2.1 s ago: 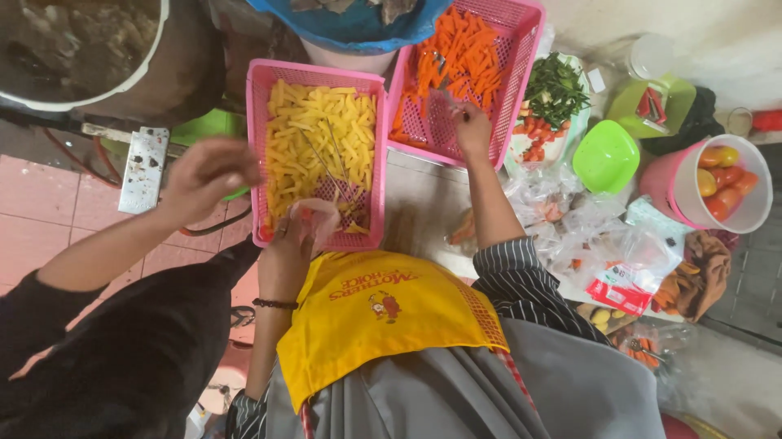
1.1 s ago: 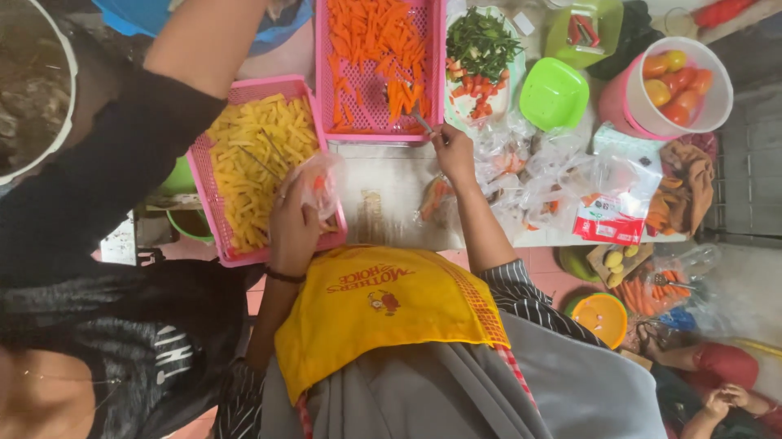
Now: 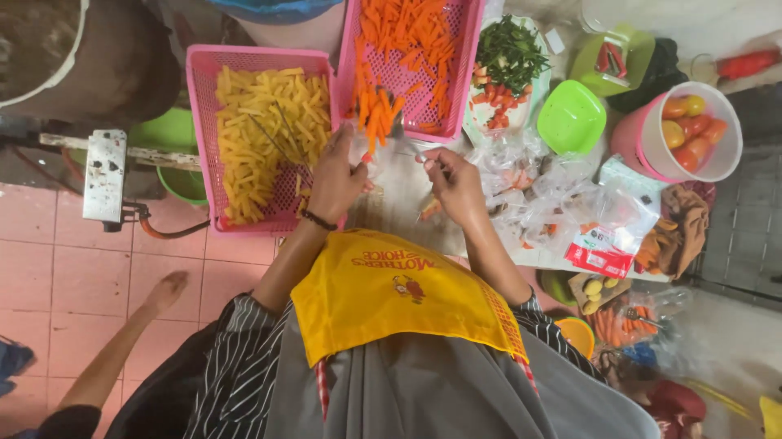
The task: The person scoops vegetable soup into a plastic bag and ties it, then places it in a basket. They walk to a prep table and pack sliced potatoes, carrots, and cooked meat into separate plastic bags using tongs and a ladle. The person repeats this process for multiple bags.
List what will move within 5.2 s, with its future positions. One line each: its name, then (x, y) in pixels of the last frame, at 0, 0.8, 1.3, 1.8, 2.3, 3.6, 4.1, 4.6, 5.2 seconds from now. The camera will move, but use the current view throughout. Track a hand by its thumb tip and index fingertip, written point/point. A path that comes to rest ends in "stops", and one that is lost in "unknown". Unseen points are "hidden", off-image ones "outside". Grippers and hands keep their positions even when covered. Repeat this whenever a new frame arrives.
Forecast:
small clear plastic bag: (370, 156) (198, 191) (158, 234) (137, 219) (152, 208) (68, 252) (86, 266) outside outside
metal serving spoon: (395, 124) (311, 198) (262, 202) (255, 205) (267, 199) (257, 205) stops
metal tongs: (279, 134) (279, 134) (279, 134) (279, 134) (279, 134) (289, 142) (257, 134) (104, 63) (5, 7)
spoonful of carrot sticks: (376, 116) (189, 193) (159, 233) (132, 220) (144, 210) (55, 249) (81, 263) (23, 259) outside
spoonful of potato sticks: hidden hidden hidden (243, 191) (257, 181) (81, 250) (95, 270) (40, 267) outside
left hand: (360, 166)/(347, 125) (194, 228)/(163, 176) (143, 265)/(109, 227) (126, 244)/(104, 203) (146, 231)/(132, 186) (64, 278)/(44, 237) (84, 289)/(72, 261) outside outside
right hand: (429, 164)/(423, 158) (365, 202)/(347, 192) (295, 207)/(288, 201) (290, 219)/(286, 211) (301, 217)/(297, 209) (305, 184)/(321, 171) (272, 172)/(285, 152) (139, 98)/(138, 78) (32, 11)/outside

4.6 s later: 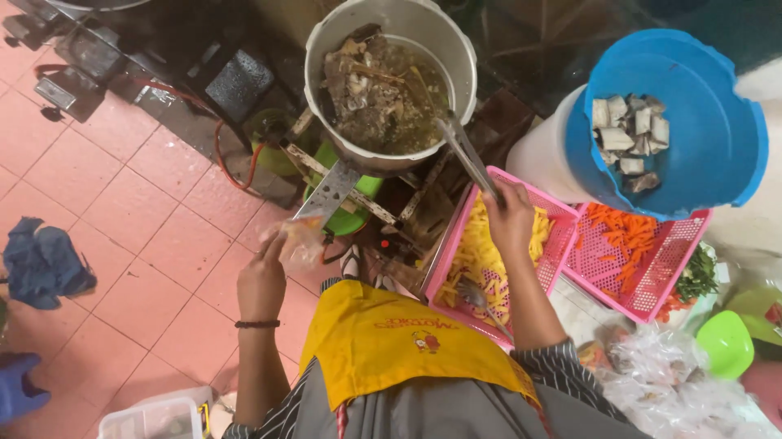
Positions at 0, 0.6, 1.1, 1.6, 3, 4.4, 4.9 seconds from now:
small clear plastic bag: (302, 240) (276, 233) (286, 237) (303, 176) (295, 211) (296, 199) (298, 191)
metal tongs: (469, 159) (388, 79) (399, 79) (371, 142) (395, 97) (390, 125) (413, 104)
spoonful of carrot sticks: (296, 252) (272, 226) (281, 231) (299, 168) hidden hidden hidden
spoonful of potato sticks: (293, 261) (269, 238) (280, 243) (302, 182) hidden (286, 212) hidden
brown chunk of cooked meat: hidden hidden (352, 54) (319, 126) (289, 208) (293, 195) (294, 186)
left hand: (274, 262)/(285, 236) (252, 248)/(258, 220) (269, 248)/(272, 224) (281, 188)/(279, 151) (277, 234)/(272, 196) (277, 221)/(275, 185) (281, 214)/(278, 175)
right hand: (480, 192)/(489, 179) (412, 92)/(411, 81) (420, 98)/(421, 87) (401, 161)/(400, 146) (427, 108)/(425, 95) (424, 124)/(422, 120) (443, 111)/(444, 103)

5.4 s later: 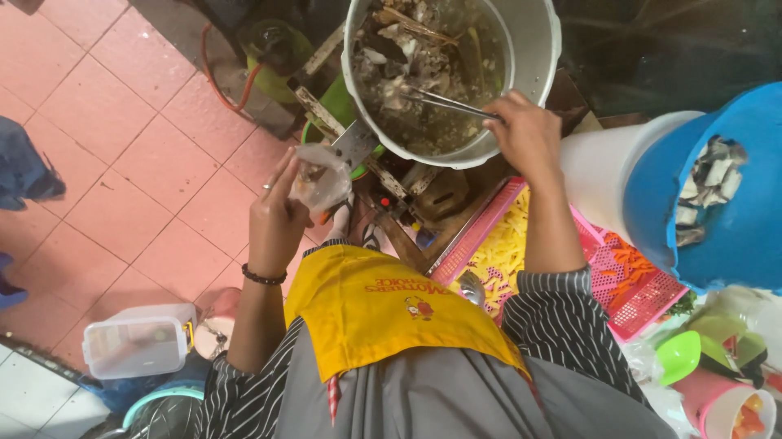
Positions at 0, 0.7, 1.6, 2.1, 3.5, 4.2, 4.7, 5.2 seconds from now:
metal tongs: (455, 106) (477, 52) (546, 69) (533, 57) (437, 68) (491, 61) (483, 84) (511, 81)
brown chunk of cooked meat: (312, 172) (308, 185) (316, 182) (315, 182) (320, 185) (323, 183) (317, 183) (312, 185)
cooked herb stalk: (418, 27) (418, 27) (494, 7) hidden hidden hidden hidden hidden
left hand: (294, 209)/(297, 157) (296, 218)/(297, 172) (299, 215)/(301, 169) (301, 215)/(302, 170) (299, 220)/(297, 170) stops
right hand: (487, 124)/(486, 116) (509, 80)/(512, 63) (580, 102)/(583, 97) (557, 93)/(566, 85) (465, 88)/(471, 70) (526, 99)/(536, 84) (513, 109)/(518, 100) (537, 113)/(545, 106)

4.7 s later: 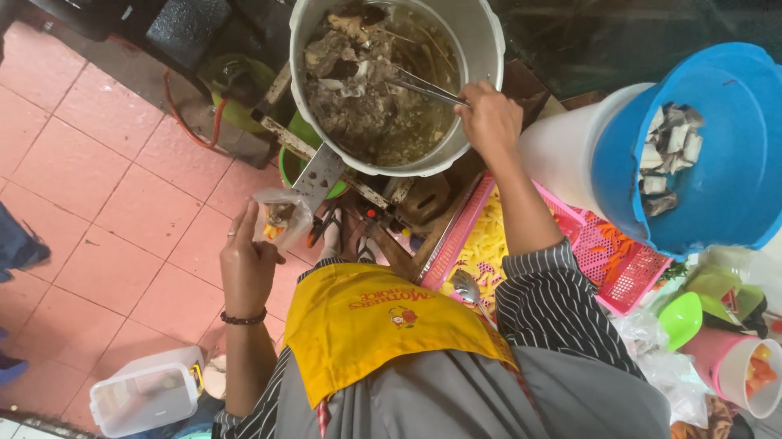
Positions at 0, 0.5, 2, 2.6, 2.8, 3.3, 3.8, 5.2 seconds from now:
metal tongs: (428, 89) (453, 83) (399, 62) (441, 89) (439, 90) (435, 94) (458, 92) (419, 124)
right hand: (461, 109)/(464, 100) (483, 110)/(489, 102) (442, 95)/(447, 74) (470, 100)/(468, 102) (472, 96)/(473, 94) (470, 104)/(474, 102) (497, 119)/(499, 109) (455, 137)/(461, 130)

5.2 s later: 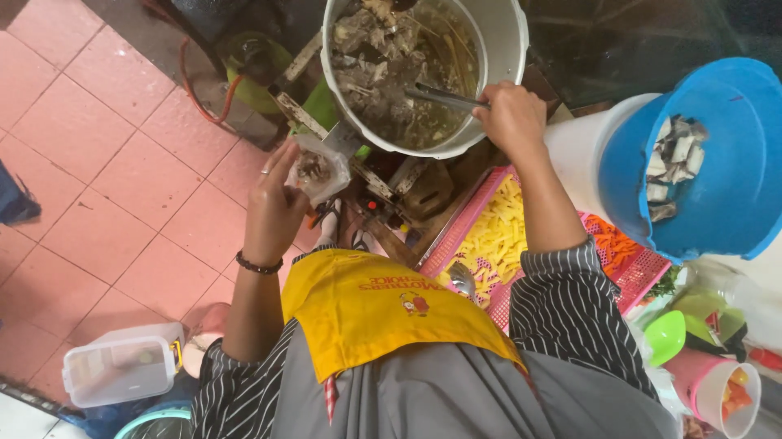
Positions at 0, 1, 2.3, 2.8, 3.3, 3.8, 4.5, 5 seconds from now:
small clear plastic bag: (318, 169) (319, 179) (313, 183) (311, 181) (307, 183) (299, 180) (315, 177) (328, 164)
metal tongs: (447, 99) (488, 68) (457, 85) (428, 56) (431, 84) (431, 88) (438, 102) (438, 80)
left hand: (294, 198)/(293, 144) (294, 209)/(298, 158) (288, 214)/(288, 160) (288, 214)/(289, 161) (287, 216)/(287, 162) (281, 217)/(280, 163) (292, 211)/(296, 159) (302, 198)/(309, 144)
right hand: (480, 116)/(486, 108) (520, 95)/(526, 92) (492, 100)/(497, 93) (462, 87)/(470, 69) (465, 103)/(472, 93) (465, 113)/(470, 90) (474, 108)/(476, 98) (472, 94)/(476, 86)

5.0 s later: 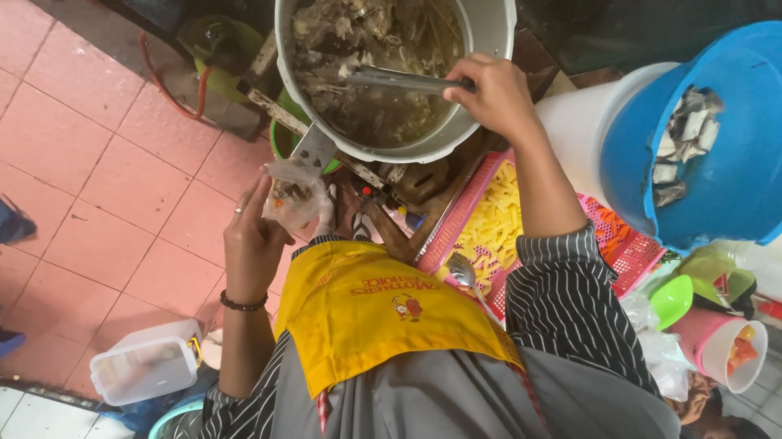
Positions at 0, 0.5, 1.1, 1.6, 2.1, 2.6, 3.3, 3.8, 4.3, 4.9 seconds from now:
small clear plastic bag: (296, 195) (285, 195) (283, 200) (291, 187) (280, 202) (291, 193) (288, 189) (284, 200) (281, 210) (284, 218)
metal tongs: (409, 80) (416, 79) (423, 93) (394, 112) (410, 122) (409, 119) (448, 56) (417, 60) (413, 139) (333, 223)
pale chunk of cooked meat: hidden hidden hidden hidden hidden hidden hidden (372, 48) (346, 132) (275, 221)
left hand: (274, 233)/(271, 179) (266, 235)/(261, 182) (264, 235)/(258, 182) (273, 223)/(267, 169) (267, 236)/(256, 185) (272, 229)/(262, 176) (271, 228)/(263, 174) (268, 237)/(260, 185) (267, 250)/(253, 195) (273, 250)/(256, 200)
right hand: (448, 93)/(452, 83) (464, 86)/(466, 70) (468, 100)/(468, 92) (455, 124)/(456, 106) (432, 109)/(444, 117) (434, 122)/(437, 113) (485, 80)/(491, 62) (464, 75)/(465, 69) (461, 152)/(463, 141) (377, 234)/(376, 218)

